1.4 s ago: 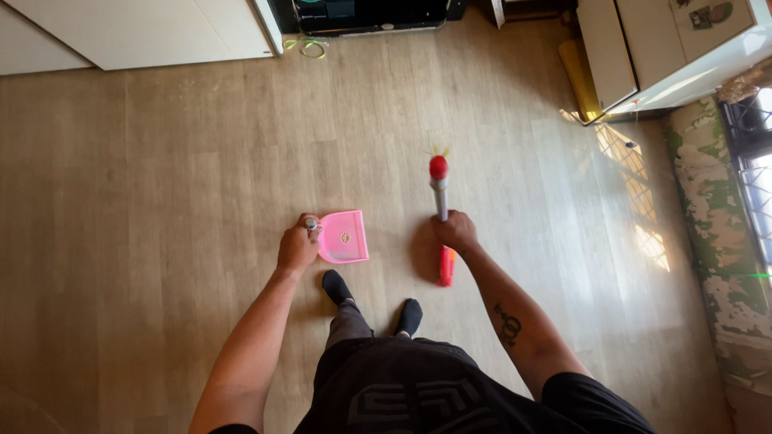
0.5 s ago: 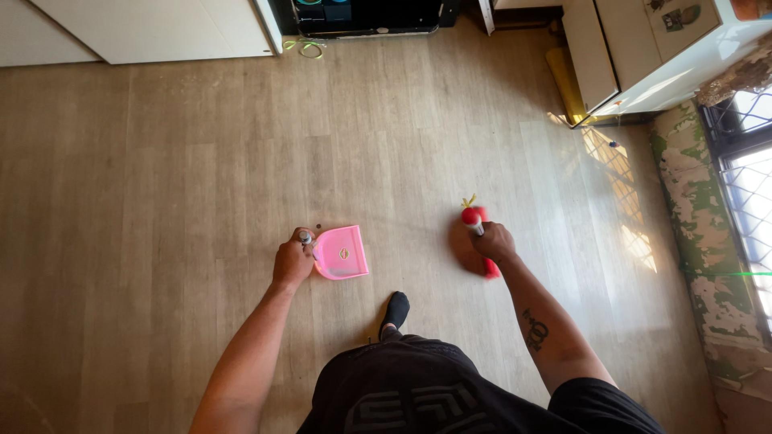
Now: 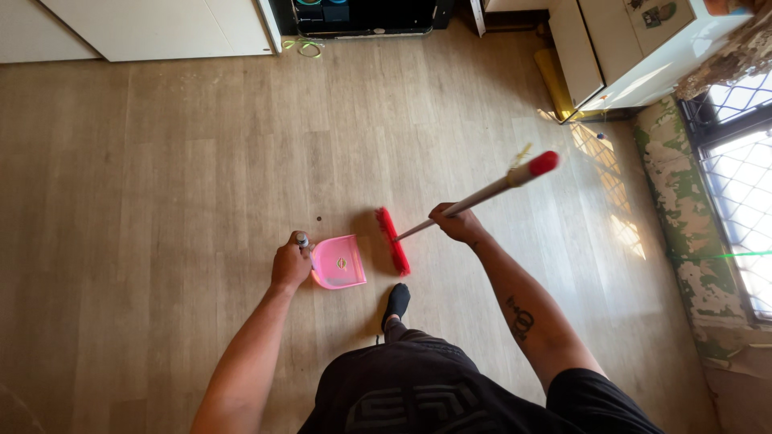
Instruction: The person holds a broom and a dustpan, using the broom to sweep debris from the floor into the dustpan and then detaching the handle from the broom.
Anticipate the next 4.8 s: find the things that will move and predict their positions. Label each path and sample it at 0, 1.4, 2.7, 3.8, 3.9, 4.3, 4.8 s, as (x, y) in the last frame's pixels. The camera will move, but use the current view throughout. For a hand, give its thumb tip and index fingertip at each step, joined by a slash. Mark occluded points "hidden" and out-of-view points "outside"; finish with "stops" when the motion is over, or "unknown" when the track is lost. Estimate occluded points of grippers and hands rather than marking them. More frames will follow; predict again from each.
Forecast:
red broom with white handle: (461, 206) (503, 312) (614, 304) (642, 260) (631, 258) (603, 242) (613, 217)
pink long-handled dustpan: (337, 262) (335, 306) (404, 262) (438, 222) (440, 216) (438, 195) (435, 196)
left hand: (305, 245)/(305, 238) (296, 342)/(295, 332) (409, 264)/(413, 258) (467, 187)/(467, 182) (465, 175)/(466, 170) (463, 152)/(464, 147) (473, 147)/(468, 139)
right hand: (433, 215)/(433, 216) (477, 318)/(475, 315) (606, 308)/(603, 323) (630, 264)/(626, 277) (624, 264)/(621, 273) (596, 241)/(593, 255) (592, 209)/(587, 211)

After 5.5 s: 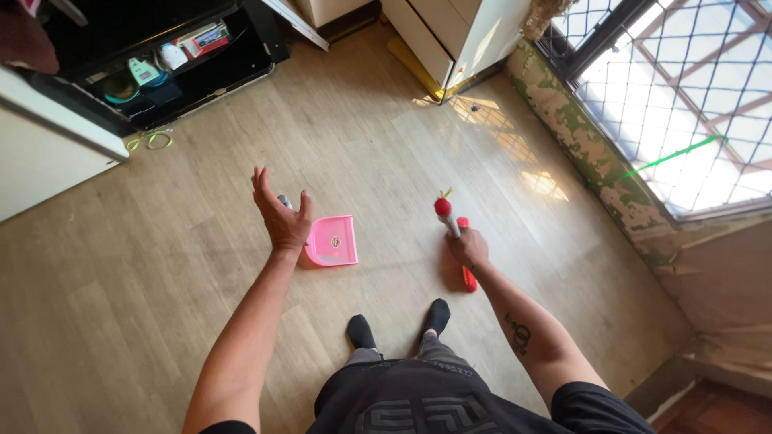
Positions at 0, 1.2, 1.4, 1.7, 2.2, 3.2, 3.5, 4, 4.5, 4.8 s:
red broom with white handle: (454, 229) (424, 272) (400, 309) (382, 335) (397, 310) (440, 253) (423, 252) (434, 245) (414, 259) (442, 253)
left hand: (305, 193)/(265, 169) (406, 294)/(421, 304) (372, 342)/(393, 347) (346, 405)/(372, 390) (358, 363)/(382, 357) (371, 249)/(400, 265) (311, 267)/(356, 272) (325, 252)/(365, 262) (236, 331)/(311, 317) (359, 285)/(392, 289)
right hand: (449, 235)/(452, 235) (420, 261)/(423, 253) (395, 300)/(398, 286) (383, 316)/(379, 306) (395, 294)/(397, 288) (442, 250)/(448, 247) (424, 254)/(428, 246) (447, 248)/(454, 242) (424, 256)/(427, 248) (457, 246)/(459, 238)

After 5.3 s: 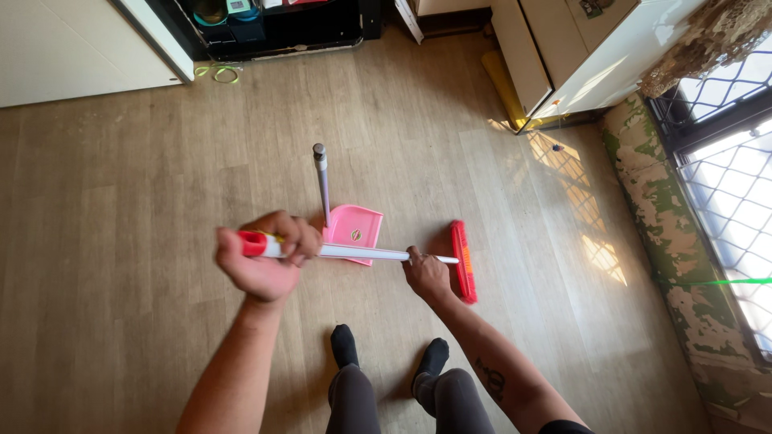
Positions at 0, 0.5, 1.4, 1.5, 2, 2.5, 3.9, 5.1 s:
red broom with white handle: (386, 254) (435, 242) (408, 245) (399, 248) (389, 233) (416, 226) (374, 240) (387, 233)
left hand: (220, 225)/(280, 252) (296, 211)/(338, 237) (259, 252)/(310, 270) (265, 259)/(310, 275) (205, 204)/(275, 233) (314, 171)/(345, 210) (246, 198)/(292, 232) (254, 250)/(309, 266)
right hand: (407, 260)/(414, 254) (458, 248)/(465, 243) (440, 242)/(445, 236) (428, 248)/(431, 240) (417, 242)/(422, 235) (436, 239)/(444, 234) (400, 252)/(405, 248) (414, 228)/(416, 221)

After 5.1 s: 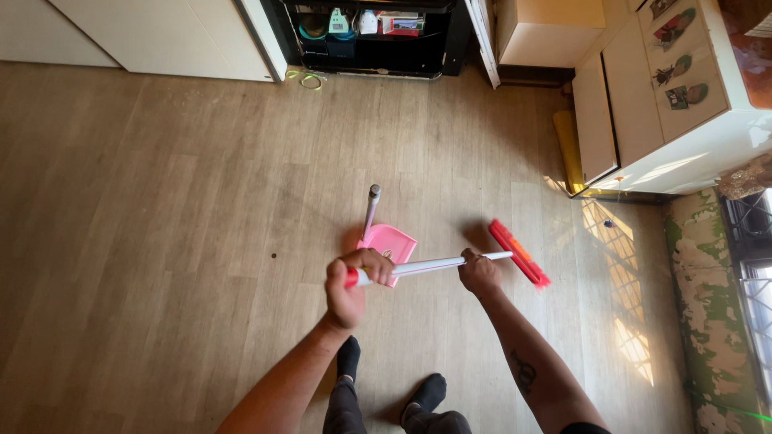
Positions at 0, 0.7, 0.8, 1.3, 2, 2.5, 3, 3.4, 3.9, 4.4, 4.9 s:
red broom with white handle: (439, 264) (505, 324) (524, 330) (524, 318) (476, 261) (450, 223) (469, 240) (512, 219) (520, 223) (502, 191) (507, 185)
pink long-handled dustpan: (387, 245) (387, 245) (387, 245) (387, 245) (387, 245) (387, 245) (387, 245) (401, 238) (388, 222) (379, 220) (362, 210)
left hand: (333, 259)/(370, 282) (469, 311)/(465, 336) (502, 320)/(489, 332) (533, 306)/(520, 326) (457, 212)/(449, 238) (412, 159)/(410, 196) (425, 170)/(421, 135) (407, 192)/(406, 189) (376, 172)/(375, 170) (360, 164)/(362, 164) (336, 151)/(337, 151)
right hand: (462, 262)/(465, 256) (504, 317)/(513, 314) (525, 325)/(533, 327) (510, 313)/(512, 312) (480, 271)/(482, 273) (450, 241)/(455, 243) (472, 241)/(471, 240) (493, 221)/(494, 224) (503, 218)/(505, 227) (477, 191)/(474, 195) (493, 184)/(496, 195)

